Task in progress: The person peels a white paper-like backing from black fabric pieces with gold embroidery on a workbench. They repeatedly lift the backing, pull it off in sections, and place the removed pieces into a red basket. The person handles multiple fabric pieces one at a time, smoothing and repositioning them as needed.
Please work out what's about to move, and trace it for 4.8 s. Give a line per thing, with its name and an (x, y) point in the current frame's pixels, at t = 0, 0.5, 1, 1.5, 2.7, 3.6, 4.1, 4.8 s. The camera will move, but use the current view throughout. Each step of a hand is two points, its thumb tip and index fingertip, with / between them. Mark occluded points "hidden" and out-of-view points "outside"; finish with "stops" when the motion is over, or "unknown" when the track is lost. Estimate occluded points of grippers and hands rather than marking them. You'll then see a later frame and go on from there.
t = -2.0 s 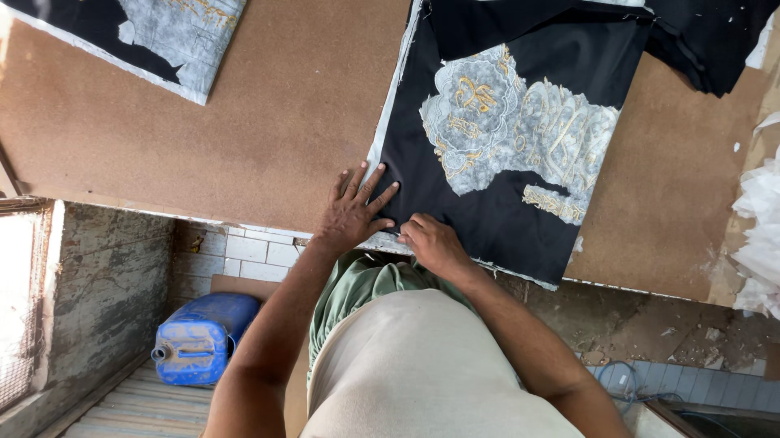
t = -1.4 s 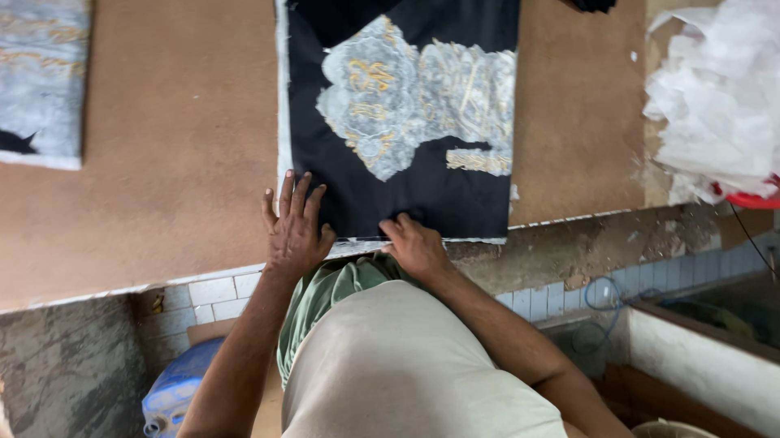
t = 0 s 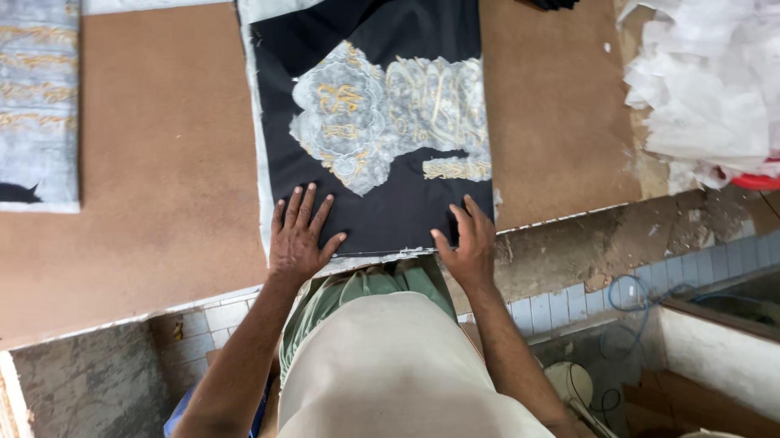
black fabric with gold embroidery: (375, 128) (371, 137) (372, 139) (381, 127) (387, 112) (378, 113) (385, 120) (390, 124)
torn piece of white backing: hidden hidden (402, 141) (420, 130) (334, 118) (432, 2) hidden hidden
left hand: (349, 238)/(329, 194) (341, 265)/(321, 232) (352, 224)/(319, 186) (358, 193)/(327, 174) (350, 186)/(298, 160) (345, 181)/(293, 154) (360, 182)/(309, 155) (361, 185)/(311, 161)
right hand: (436, 233)/(455, 208) (400, 235)/(423, 200) (414, 119)/(412, 119) (422, 122)/(423, 117) (330, 119)/(328, 112) outside (752, 89)/outside (500, 140)/(504, 141)

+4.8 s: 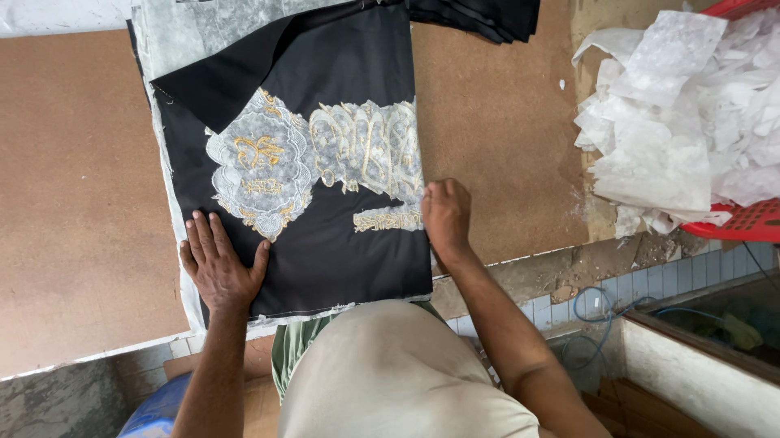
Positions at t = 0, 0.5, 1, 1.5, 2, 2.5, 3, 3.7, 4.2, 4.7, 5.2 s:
black fabric with gold embroidery: (305, 170) (305, 167) (303, 165) (301, 166) (305, 166) (317, 174) (309, 158) (294, 162) (334, 147) (497, 141) (478, 142)
left hand: (267, 241)/(210, 215) (265, 240)/(208, 214) (264, 242)/(206, 214) (263, 242)/(206, 216) (266, 243)/(207, 216) (223, 158)/(202, 128) outside (198, 169)/(172, 132) (260, 169)/(250, 128) (291, 273)/(262, 252) (455, 247)/(441, 206)
right hand: (427, 189)/(431, 190) (374, 216)/(385, 212) (433, 193)/(455, 182) (591, 180)/(628, 165) (496, 186)/(498, 196) (506, 289)/(530, 285) (451, 346)/(465, 343) (332, 297)/(344, 282) (320, 217)/(339, 176) (609, 198)/(606, 178) (530, 207)/(547, 173)

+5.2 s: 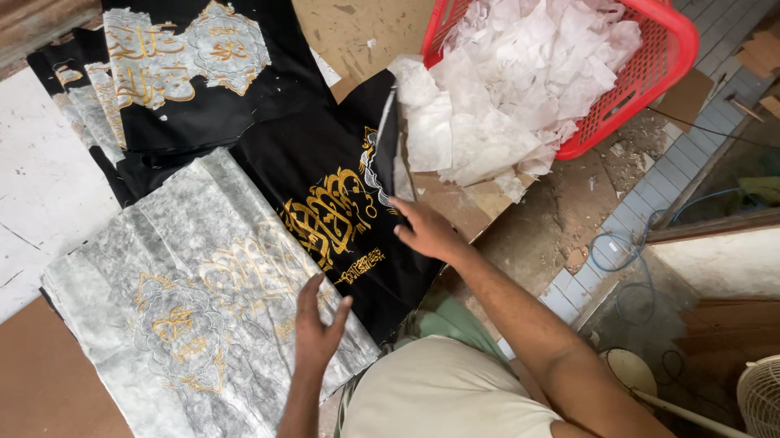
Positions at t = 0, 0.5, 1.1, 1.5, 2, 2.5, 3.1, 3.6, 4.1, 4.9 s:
red plastic basket: (567, 55) (567, 55) (567, 55) (567, 55) (567, 55) outside outside outside outside outside
pile of white backing scraps: (518, 91) (503, 90) (511, 91) (486, 112) (493, 97) (505, 78) (531, 34) (510, 52) (484, 72) (487, 112)
left hand: (347, 299)/(320, 274) (426, 186)/(406, 151) (491, 78)/(495, 78) (537, 148)/(510, 105) (488, 136)/(484, 123) (521, 34)/(522, 22) outside (495, 39)/(457, 31) (493, 44)/(450, 28) (519, 59)/(494, 51)
right hand: (394, 230)/(391, 197) (427, 161)/(426, 125) (514, 77)/(519, 39) (506, 69)/(512, 60) (556, 63)/(566, 37) (608, 98)/(615, 84) (653, 46)/(683, 29) (510, 100)/(469, 59) (488, 106)/(476, 95) (447, 128)/(431, 98)

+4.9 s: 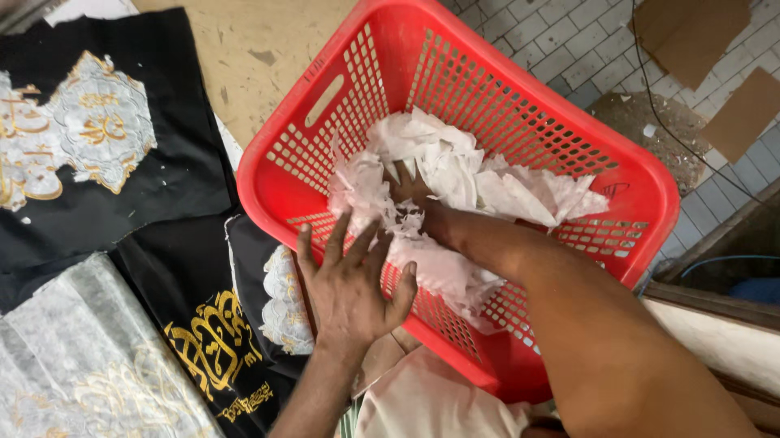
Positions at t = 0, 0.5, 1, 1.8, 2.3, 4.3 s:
black fabric with gold embroidery: (213, 328) (213, 328) (213, 328) (213, 328) (210, 350) (179, 385)
black embroidered fabric with white backing: (79, 365) (79, 365) (79, 365) (79, 365) (79, 365) outside
red plastic basket: (461, 201) (411, 204) (408, 226) outside outside outside
pile of white backing scraps: (439, 201) (439, 196) (433, 185) (522, 111) (536, 109) (536, 109)
left hand: (404, 265)/(379, 238) (398, 273)/(381, 277) (384, 283)/(372, 285) (200, 387)/(151, 385) outside outside
right hand: (384, 221)/(366, 183) (439, 279)/(435, 216) (480, 227)/(495, 210) (526, 271)/(528, 245) (265, 403)/(270, 357) outside

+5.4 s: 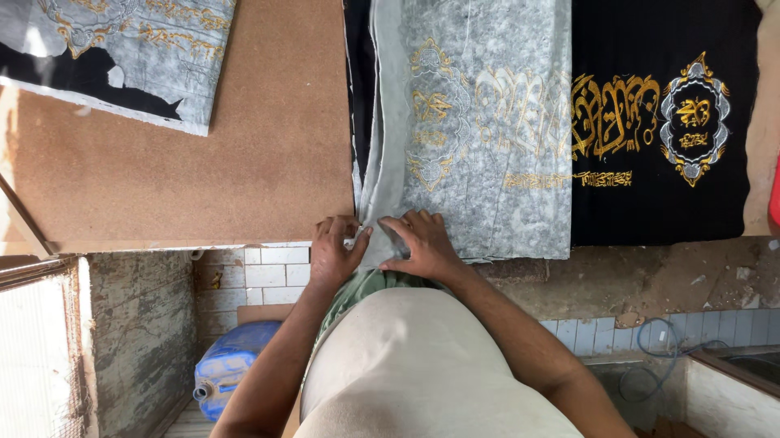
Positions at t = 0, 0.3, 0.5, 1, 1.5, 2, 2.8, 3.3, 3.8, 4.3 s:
left hand: (370, 231)/(355, 223) (373, 236)/(364, 218) (370, 229)/(360, 213) (361, 217)/(367, 217) (372, 220)/(374, 226) (394, 241)/(375, 233) (376, 244)/(368, 239) (376, 244)/(350, 218) (366, 238)/(371, 216) (384, 204)/(392, 192)
right hand: (383, 270)/(386, 222) (381, 279)/(379, 220) (384, 265)/(379, 227) (392, 246)/(402, 239) (396, 240)/(400, 233) (391, 237)/(395, 220) (393, 231)/(388, 222) (385, 234)/(399, 212) (459, 193)/(469, 188) (429, 193)/(435, 190)

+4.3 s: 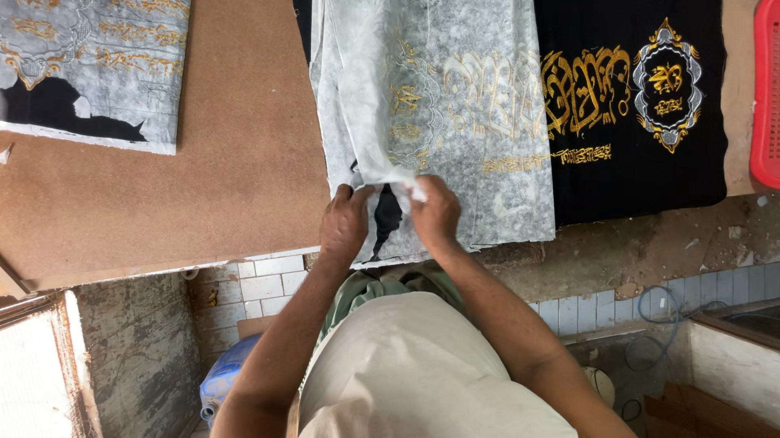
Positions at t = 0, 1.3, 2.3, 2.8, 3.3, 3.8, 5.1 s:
torn strip of white backing: hidden hidden hidden hidden hidden (487, 160) (583, 214)
left hand: (364, 202)/(370, 189) (376, 224)/(370, 193) (393, 207)/(368, 175) (405, 201)/(375, 166) (406, 213)/(372, 169) (404, 200)/(365, 166) (446, 201)/(426, 153)
right hand: (407, 186)/(413, 183) (391, 250)/(400, 243) (455, 217)/(461, 203) (436, 183)/(442, 180) (419, 215)/(434, 187) (494, 148)/(521, 140) (617, 237)/(636, 218)

